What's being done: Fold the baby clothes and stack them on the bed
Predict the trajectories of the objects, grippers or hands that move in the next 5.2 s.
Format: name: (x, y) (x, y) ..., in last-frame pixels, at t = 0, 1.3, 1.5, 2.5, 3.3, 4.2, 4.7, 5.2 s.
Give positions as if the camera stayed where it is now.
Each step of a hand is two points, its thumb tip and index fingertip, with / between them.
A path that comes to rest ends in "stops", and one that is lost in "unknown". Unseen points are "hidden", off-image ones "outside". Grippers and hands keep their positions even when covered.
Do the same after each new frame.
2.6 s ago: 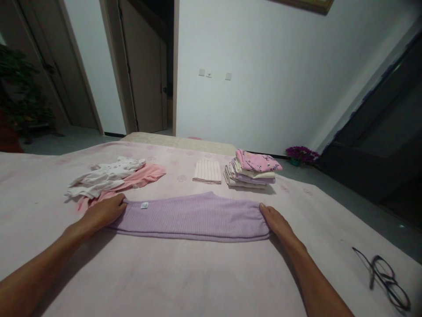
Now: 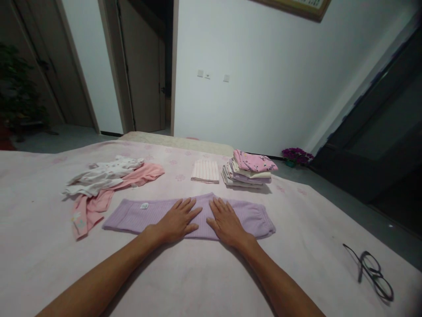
left hand: (198, 226)/(201, 208) (162, 220)/(165, 204) (159, 217)/(161, 202) (124, 200)/(116, 208) (136, 201)/(137, 192) (151, 217)/(155, 201) (147, 218)/(152, 202) (148, 218)/(152, 203)
right hand: (207, 218)/(209, 201) (244, 216)/(244, 205) (244, 215)/(244, 204) (262, 210)/(264, 209) (261, 207)/(265, 201) (243, 215)/(245, 205) (239, 218)/(236, 215) (243, 218)/(242, 208)

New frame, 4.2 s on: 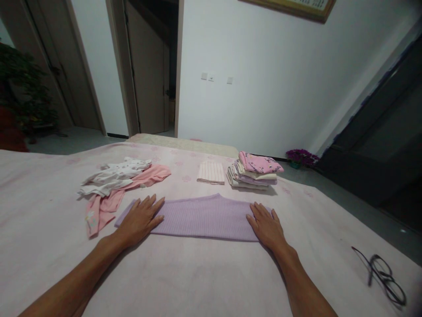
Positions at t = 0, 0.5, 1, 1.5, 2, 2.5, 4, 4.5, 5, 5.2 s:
lilac ribbed baby pants: (203, 217) (202, 218) (203, 217) (201, 218) (200, 217) (200, 217) (231, 215) (239, 219) stops
left hand: (161, 217)/(164, 201) (157, 217)/(161, 203) (158, 218)/(161, 203) (135, 203)/(134, 199) (133, 209)/(124, 215) unknown
right hand: (250, 217)/(252, 206) (247, 220)/(243, 216) (250, 219)/(249, 209) (253, 218)/(248, 212) (252, 218)/(248, 213) (241, 221)/(235, 213) (258, 198)/(255, 198) (272, 210)/(269, 209) unknown

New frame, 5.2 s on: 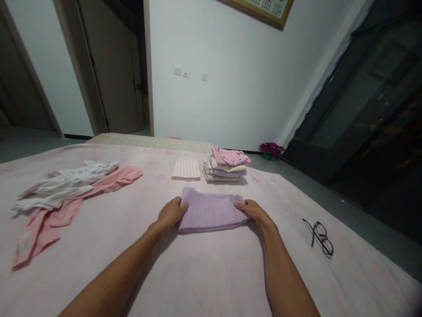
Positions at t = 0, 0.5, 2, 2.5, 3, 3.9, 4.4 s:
lilac ribbed baby pants: (210, 210) (162, 214) (168, 214) (159, 215) (155, 215) (176, 206) (185, 207)
left hand: (188, 204)/(184, 207) (129, 207)/(126, 207) (152, 216)/(153, 201) (150, 216)/(148, 200) (127, 211)/(120, 198) (181, 199)/(180, 189) (186, 206)/(187, 193)
right hand: (236, 203)/(241, 208) (195, 202)/(200, 201) (195, 204)/(198, 198) (164, 220)/(169, 202) (163, 222)/(168, 204) (179, 192)/(172, 190) (191, 203)/(192, 193)

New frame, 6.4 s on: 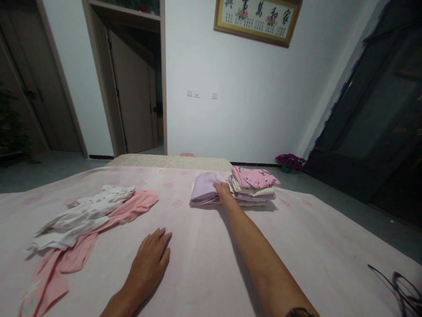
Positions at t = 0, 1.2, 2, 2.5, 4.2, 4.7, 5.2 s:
white patterned baby pants: (82, 217) (82, 217) (87, 214) hidden (168, 249) (163, 256) (169, 253)
left hand: (165, 249)/(170, 236) (164, 248)/(170, 235) (65, 223)/(55, 222) unknown
right hand: (213, 182)/(213, 182) (203, 192)/(206, 184) (205, 260)/(200, 243) (206, 260)/(201, 244) (234, 235)/(231, 231) (218, 251)/(216, 235) (237, 235)/(233, 231)

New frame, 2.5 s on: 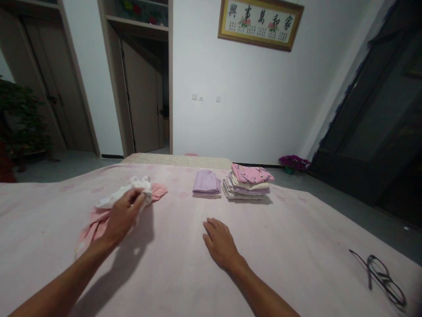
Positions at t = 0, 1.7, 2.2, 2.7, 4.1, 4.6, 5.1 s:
right hand: (207, 236)/(204, 224) (230, 218)/(228, 216) (216, 228)/(215, 217) (233, 219)/(230, 216) (225, 218)/(222, 219) (225, 219)/(222, 221) (223, 221)/(220, 221)

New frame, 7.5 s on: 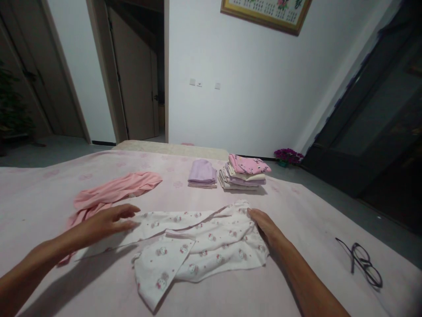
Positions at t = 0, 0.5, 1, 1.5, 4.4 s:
white patterned baby pants: (198, 243) (199, 242) (205, 237) (206, 223) (205, 225)
right hand: (246, 210)/(245, 214) (250, 215)/(246, 213) (256, 213)/(255, 216) (252, 200)/(253, 202) (237, 202)/(235, 200)

